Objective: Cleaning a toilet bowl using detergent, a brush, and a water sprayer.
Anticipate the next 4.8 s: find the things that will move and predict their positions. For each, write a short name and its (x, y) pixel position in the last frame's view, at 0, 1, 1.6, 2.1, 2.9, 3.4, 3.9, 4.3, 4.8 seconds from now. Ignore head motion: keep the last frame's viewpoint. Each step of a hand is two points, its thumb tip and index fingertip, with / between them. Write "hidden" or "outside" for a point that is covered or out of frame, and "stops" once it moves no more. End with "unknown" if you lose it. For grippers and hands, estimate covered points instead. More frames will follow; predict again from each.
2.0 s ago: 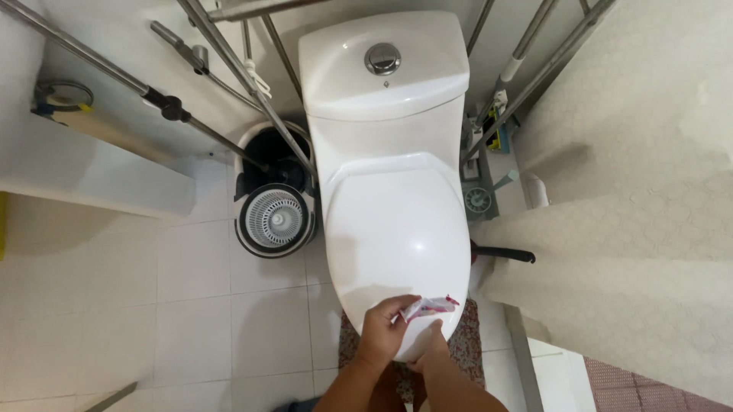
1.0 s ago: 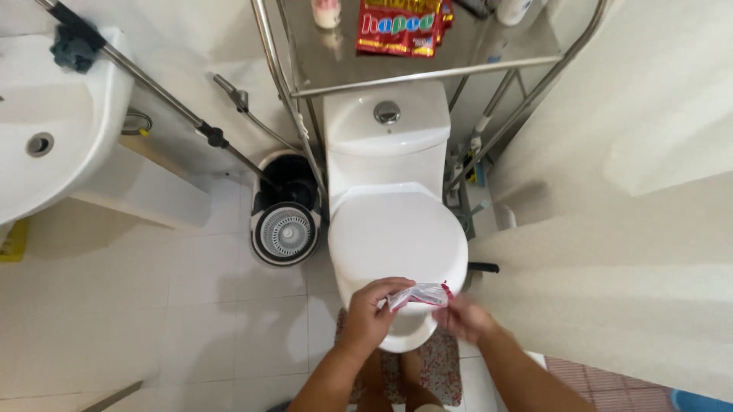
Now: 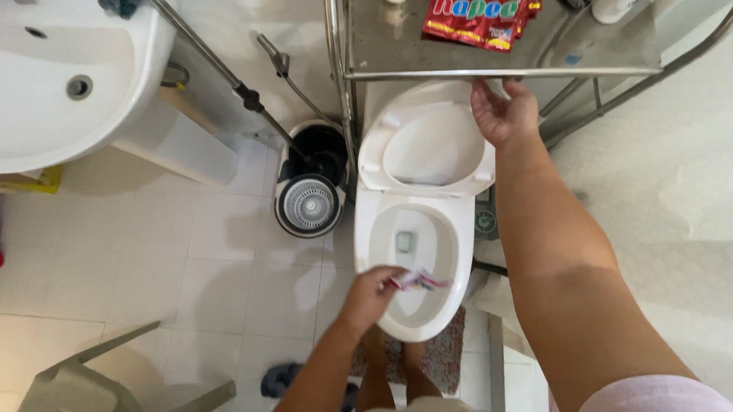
pink detergent sachet: (419, 280) (486, 261) (493, 257) (470, 251) (446, 291) (495, 322) (516, 250) (483, 243) (516, 257)
white toilet lid and seat: (431, 140) (468, 150) stops
left hand: (397, 284)/(405, 268) (469, 262)/(456, 244) (415, 243)/(409, 233) (423, 247)/(422, 240) (422, 247)/(422, 240) (427, 248)/(427, 242) (421, 243)/(421, 237) (417, 240)/(417, 236) (509, 274)/(499, 255)
right hand: (508, 78)/(485, 80) (504, 282)/(497, 266) (495, 267)/(498, 268) (471, 261)/(476, 265) (451, 301)/(457, 302) (495, 331)/(503, 337) (516, 260)/(521, 267) (487, 251)/(490, 253) (521, 277)/(507, 263)

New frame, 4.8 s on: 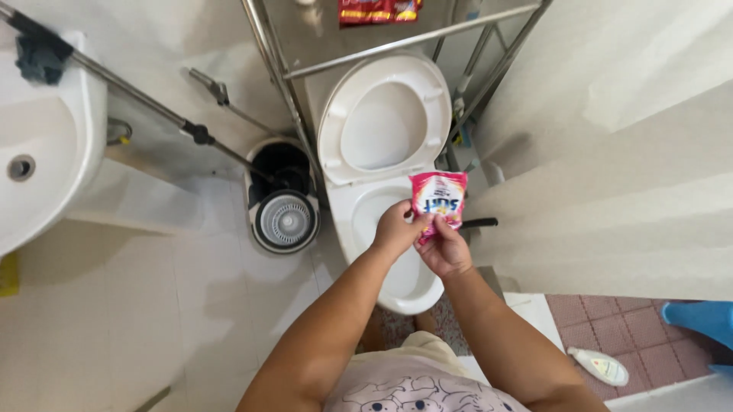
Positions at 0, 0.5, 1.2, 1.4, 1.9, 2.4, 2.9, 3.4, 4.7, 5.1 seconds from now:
pink detergent sachet: (439, 200) (452, 21) outside outside stops
chrome bidet sprayer: (207, 84) (207, 84) (207, 84) (207, 84) (207, 84) (207, 84) (207, 84) (184, 72) (214, 84) (291, 155)
left hand: (429, 214)/(419, 201) (444, 38)/(433, 39) outside (469, 24)/(465, 9) (276, 174)/(270, 165) (178, 172)/(182, 165) (143, 110)/(153, 109) (120, 82)/(135, 85) (199, 97)/(202, 72) (275, 174)/(283, 173)
right hand: (441, 214)/(429, 206) (495, 173)/(481, 178) (525, 145)/(515, 148) (506, 135)/(496, 137) (340, 137)/(334, 136) (249, 130)/(250, 127) (208, 82)/(215, 80) (180, 77)/(198, 64) (183, 69)/(195, 64) (243, 122)/(254, 121)

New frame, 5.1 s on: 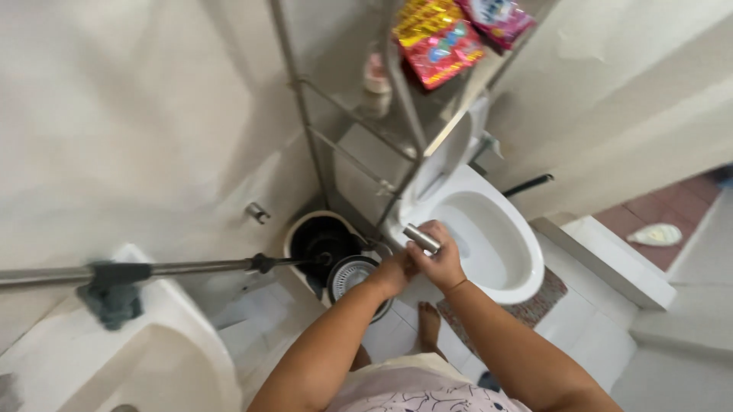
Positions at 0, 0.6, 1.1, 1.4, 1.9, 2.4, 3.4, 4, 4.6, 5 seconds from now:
chrome bidet sprayer: (420, 239) (558, 253) (560, 244) (540, 236) (520, 271) (586, 273) (483, 221) (518, 232) (551, 208) (562, 215)
left hand: (417, 265)/(418, 258) (447, 243)/(430, 230) (476, 233)/(458, 221) (477, 232)/(458, 221) (484, 233)/(465, 222) (505, 230)/(487, 219) (506, 235)/(493, 227) (553, 231)/(526, 219) (582, 205)/(554, 198) (583, 211)/(562, 210)
right hand: (409, 243)/(413, 236) (553, 247)/(553, 254) (557, 243)/(560, 245) (541, 238)/(542, 241) (523, 274)/(530, 278) (583, 272)/(587, 286) (510, 219)/(500, 212) (560, 166)/(561, 162) (535, 147)/(531, 133) (509, 136)/(505, 117)

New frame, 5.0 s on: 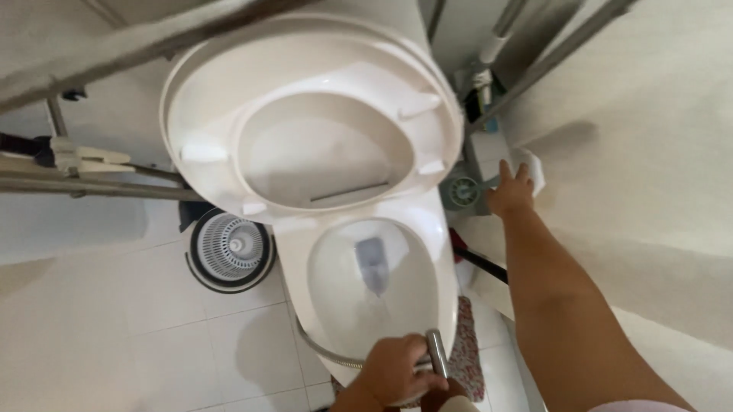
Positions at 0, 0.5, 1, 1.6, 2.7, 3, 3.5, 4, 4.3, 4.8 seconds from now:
chrome bidet sprayer: (435, 355) (392, 384) (317, 391) (275, 387) (292, 377) (286, 383) (286, 379) (292, 378) (292, 373) (282, 377)
light blue toilet brush: (483, 187) (488, 198) (504, 288) (362, 387) (346, 320) (350, 333) (349, 324) (341, 317) (348, 335) (354, 349)
left hand: (442, 386)/(430, 354) (412, 406)/(394, 375) (342, 397)/(318, 371) (276, 406)/(272, 372) (284, 399)/(284, 366) (281, 402)/(282, 361) (283, 397)/(283, 357) (287, 399)/(285, 376) (289, 395)/(284, 376) (280, 393)/(279, 364)
right hand: (487, 190)/(503, 158) (501, 194)/(507, 191) (587, 323)/(585, 315) outside (357, 355)/(360, 349) (362, 365)/(366, 365) (364, 354)/(365, 343) (351, 342)/(360, 332) (363, 378)/(362, 365) (366, 355)/(368, 345)

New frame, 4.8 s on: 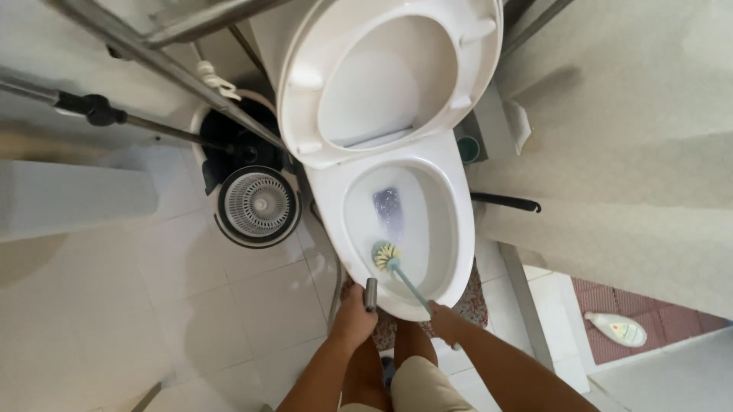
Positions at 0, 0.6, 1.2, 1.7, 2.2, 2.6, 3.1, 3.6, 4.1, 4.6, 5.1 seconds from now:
chrome bidet sprayer: (371, 294) (374, 296) (393, 334) (397, 349) (362, 281) (355, 263) (340, 262) (341, 249) (353, 236) (358, 209) (356, 195)
light blue toilet brush: (409, 285) (428, 311) (433, 281) (448, 249) (428, 258) (427, 224) (397, 200) (397, 195) (405, 202) (397, 204) (399, 195)
left hand: (372, 307)/(365, 284) (379, 315)/(370, 299) (398, 351)/(388, 328) (398, 369)/(390, 349) (369, 305)/(364, 287) (361, 286)/(352, 265) (350, 281)/(342, 262) (353, 271)/(344, 254) (368, 250)/(356, 234) (370, 213)/(357, 209) (370, 203)/(356, 199)
right hand: (424, 287)/(422, 280) (455, 334)/(444, 324) (446, 298)/(429, 286) (459, 295)/(450, 281) (454, 276)/(461, 265) (450, 258)/(451, 237) (400, 236)/(399, 235) (408, 214)/(405, 216) (427, 206)/(422, 213) (406, 200)/(404, 206) (418, 186)/(399, 188)

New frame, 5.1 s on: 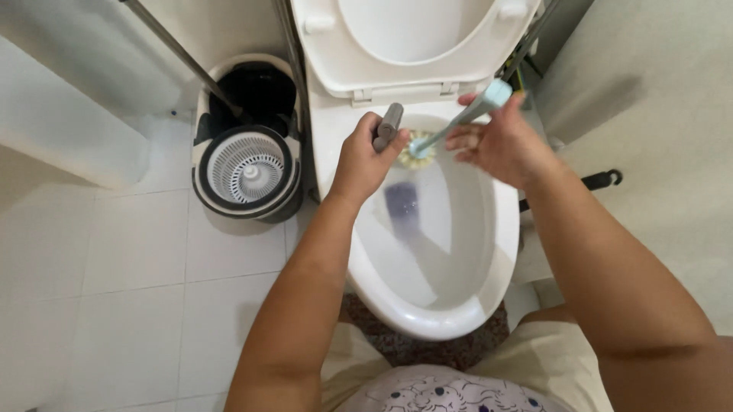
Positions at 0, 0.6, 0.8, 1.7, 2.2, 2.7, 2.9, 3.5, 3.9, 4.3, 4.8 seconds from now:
chrome bidet sprayer: (388, 126) (389, 168) (394, 172) (357, 190) (365, 200) (377, 203) (384, 210) (392, 207) (379, 202) (381, 200) (394, 198)
light blue toilet brush: (456, 121) (480, 161) (449, 170) (486, 159) (450, 168) (450, 143) (448, 124) (454, 176) (493, 228) (468, 212) (472, 211)
left hand: (409, 135)/(387, 139) (409, 176)/(392, 178) (413, 180)/(395, 179) (376, 189)/(361, 210) (384, 201)/(364, 202) (397, 209)/(381, 217) (401, 216)/(375, 199) (413, 214)/(392, 204) (397, 206)/(382, 221) (398, 207)/(384, 219) (415, 205)/(399, 217)
right hand: (491, 98)/(456, 114) (508, 123)/(520, 127) (466, 116)/(475, 130) (507, 116)/(502, 136) (488, 116)/(494, 116) (468, 103)/(463, 109) (476, 73)/(477, 89) (443, 149)/(450, 154) (505, 175)/(506, 187) (463, 221)/(472, 231) (481, 179)/(491, 198)

